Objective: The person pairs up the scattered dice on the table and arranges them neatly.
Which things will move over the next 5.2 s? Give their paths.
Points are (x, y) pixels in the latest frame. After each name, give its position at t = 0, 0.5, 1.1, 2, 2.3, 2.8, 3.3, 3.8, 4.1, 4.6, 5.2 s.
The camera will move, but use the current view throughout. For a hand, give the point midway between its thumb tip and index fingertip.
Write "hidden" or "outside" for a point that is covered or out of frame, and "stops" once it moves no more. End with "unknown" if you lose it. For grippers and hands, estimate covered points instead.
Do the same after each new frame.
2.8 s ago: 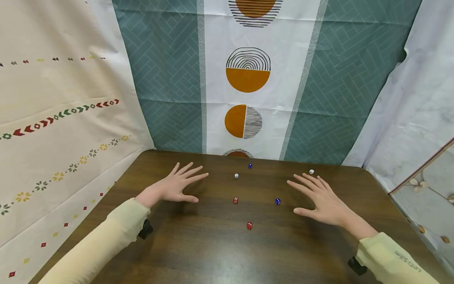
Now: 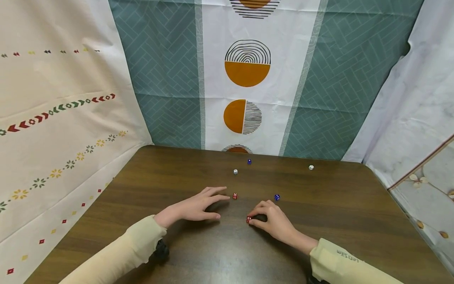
red die: (248, 220) (250, 221) (252, 221) (255, 221) (257, 222) stops
left hand: (223, 208) (233, 208) (243, 219) (252, 222) (254, 223) (255, 224) (255, 224) (255, 224) (255, 224) (252, 220) (236, 195)
right hand: (246, 221) (248, 222) (249, 222) (253, 223) (255, 225) stops

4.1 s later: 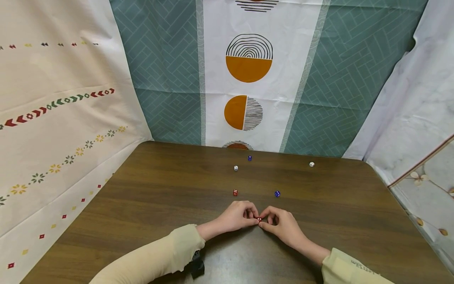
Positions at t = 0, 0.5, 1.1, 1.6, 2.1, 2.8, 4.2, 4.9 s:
red die: (236, 192) (236, 192) (235, 192) (235, 192) (237, 200) (245, 211) (251, 214) (253, 215)
left hand: (255, 221) (253, 217) (236, 191) (233, 194) (235, 201) (243, 214) (249, 216) (249, 217)

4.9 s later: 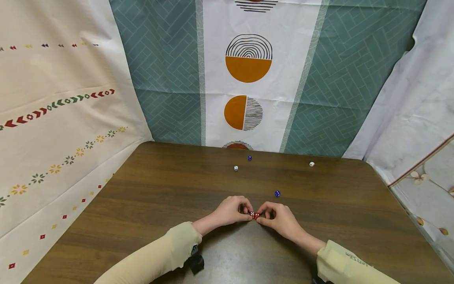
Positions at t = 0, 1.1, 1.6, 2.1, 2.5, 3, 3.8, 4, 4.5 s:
right hand: (255, 219) (255, 219) (255, 219) (255, 218) (255, 219) (269, 198) (276, 197) stops

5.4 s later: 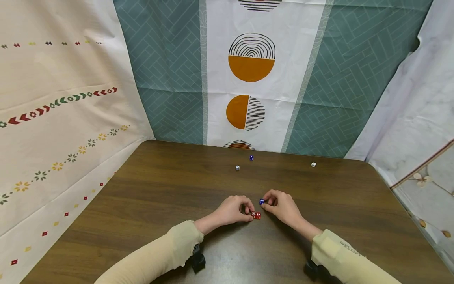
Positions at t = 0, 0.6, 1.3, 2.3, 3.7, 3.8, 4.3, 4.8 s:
left hand: (251, 217) (251, 217) (251, 217) (251, 217) (252, 176) (252, 172) (252, 160) (253, 161)

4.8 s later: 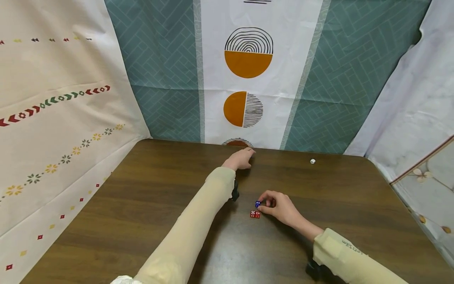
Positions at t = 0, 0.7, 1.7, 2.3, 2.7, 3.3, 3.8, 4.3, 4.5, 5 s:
blue die: (249, 159) (247, 162) (249, 179) (247, 184) (248, 187) (249, 198) (250, 201) (252, 204) stops
left hand: (251, 158) (246, 165) (248, 180) (246, 185) (246, 188) (247, 199) (248, 203) (249, 205) stops

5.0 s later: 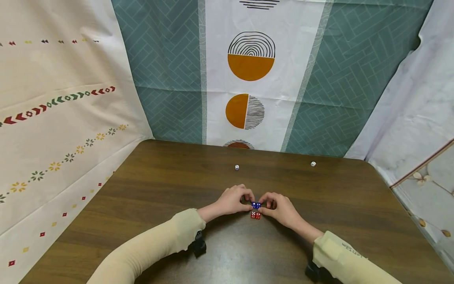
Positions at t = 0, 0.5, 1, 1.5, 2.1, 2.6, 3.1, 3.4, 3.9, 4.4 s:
white die: (237, 167) (237, 167) (237, 167) (237, 167) hidden hidden (237, 167) (237, 167) (240, 170) (244, 177)
left hand: (251, 207) (251, 207) (251, 206) (251, 206) (243, 182) (238, 164) (234, 168) (234, 169) (237, 172) (242, 179)

